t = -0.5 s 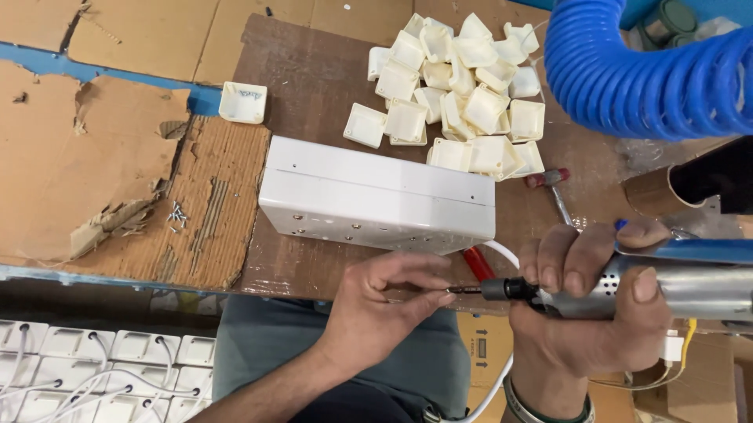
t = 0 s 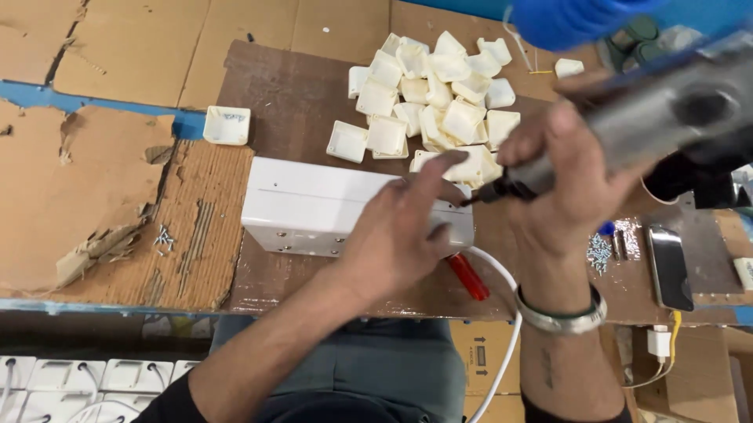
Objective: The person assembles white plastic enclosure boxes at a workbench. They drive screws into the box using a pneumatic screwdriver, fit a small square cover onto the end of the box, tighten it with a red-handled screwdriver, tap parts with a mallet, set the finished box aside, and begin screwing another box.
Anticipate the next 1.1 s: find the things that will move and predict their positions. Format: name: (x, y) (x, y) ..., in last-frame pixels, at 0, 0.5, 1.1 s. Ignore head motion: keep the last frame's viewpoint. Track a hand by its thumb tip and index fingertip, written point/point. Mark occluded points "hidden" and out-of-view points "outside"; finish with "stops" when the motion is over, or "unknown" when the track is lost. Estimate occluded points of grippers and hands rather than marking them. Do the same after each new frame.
silver pneumatic screwdriver: (629, 127) (575, 101) (570, 111)
left hand: (446, 230)/(462, 159) (442, 221)/(447, 153) (450, 208)/(443, 152)
right hand: (564, 118)/(576, 98) (501, 105)/(503, 96) (480, 131)/(496, 111)

